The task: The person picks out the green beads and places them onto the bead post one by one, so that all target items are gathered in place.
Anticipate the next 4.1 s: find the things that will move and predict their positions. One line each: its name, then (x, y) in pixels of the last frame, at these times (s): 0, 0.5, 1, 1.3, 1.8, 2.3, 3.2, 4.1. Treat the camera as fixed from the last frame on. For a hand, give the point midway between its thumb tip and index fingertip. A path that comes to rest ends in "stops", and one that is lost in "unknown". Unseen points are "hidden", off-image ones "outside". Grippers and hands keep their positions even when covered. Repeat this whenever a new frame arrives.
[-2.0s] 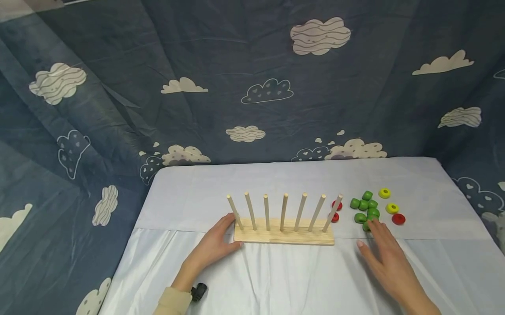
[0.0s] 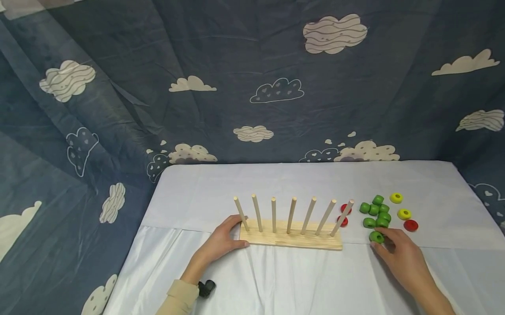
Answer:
green wooden bead: (376, 237) (378, 231) (382, 220) (385, 213) (380, 200) (359, 191) (309, 187) (263, 188)
right hand: (378, 239) (380, 230) (384, 219) (385, 212) (380, 200) (362, 195) (314, 193) (270, 193)

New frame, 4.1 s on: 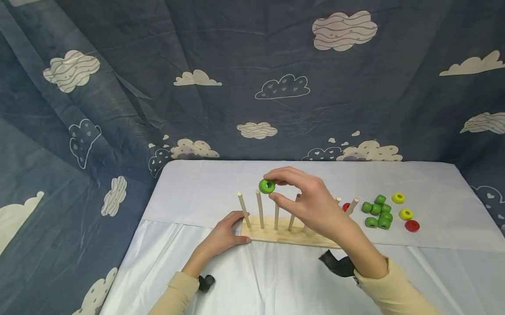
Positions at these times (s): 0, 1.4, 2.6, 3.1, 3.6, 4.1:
green wooden bead: (267, 186) (239, 191) (249, 226) stops
right hand: (275, 190) (247, 194) (252, 189) (263, 212) (279, 238) (304, 254)

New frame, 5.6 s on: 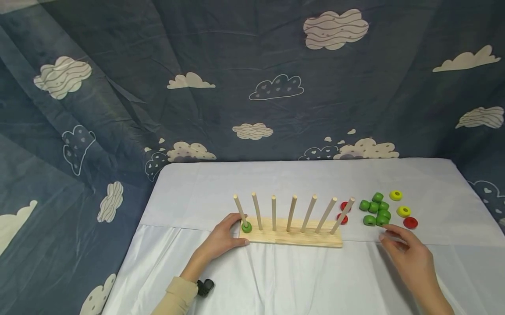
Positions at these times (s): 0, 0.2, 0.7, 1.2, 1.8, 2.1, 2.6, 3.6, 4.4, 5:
green wooden bead: (382, 220) (382, 220) (379, 222) (378, 221) (380, 225) (380, 221) (375, 209) (375, 187) (355, 178) (333, 175)
right hand: (387, 230) (388, 226) (384, 222) (382, 222) (385, 226) (384, 221) (381, 209) (379, 189) (364, 182) (344, 178)

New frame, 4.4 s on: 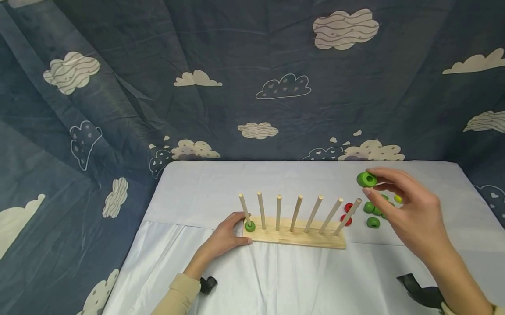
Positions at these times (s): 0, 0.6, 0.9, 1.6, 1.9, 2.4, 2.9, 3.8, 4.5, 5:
green wooden bead: (367, 179) (346, 176) (333, 177) (301, 179) (286, 179) (264, 180) (250, 182) (240, 192) (241, 196) (250, 224)
right hand: (371, 183) (352, 180) (339, 182) (306, 184) (293, 183) (271, 183) (258, 185) (247, 195) stops

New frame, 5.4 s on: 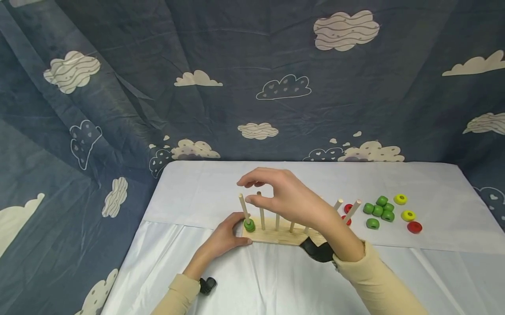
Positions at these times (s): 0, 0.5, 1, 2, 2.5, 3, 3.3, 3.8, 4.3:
right hand: (252, 194) (270, 213) (289, 235) (355, 246) (377, 234) (377, 227) (374, 224) (375, 224) (376, 233)

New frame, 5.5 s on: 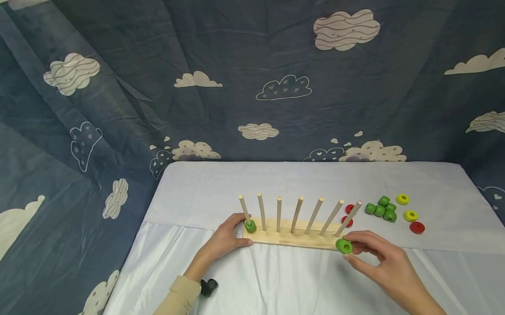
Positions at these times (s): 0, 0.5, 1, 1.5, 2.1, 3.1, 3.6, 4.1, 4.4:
green wooden bead: (344, 246) (328, 237) (309, 231) (292, 224) (269, 207) (243, 188) (239, 193) (241, 197) (241, 198)
right hand: (348, 247) (334, 238) (315, 233) (298, 227) (277, 211) (251, 192) (247, 194) (248, 199) (249, 200)

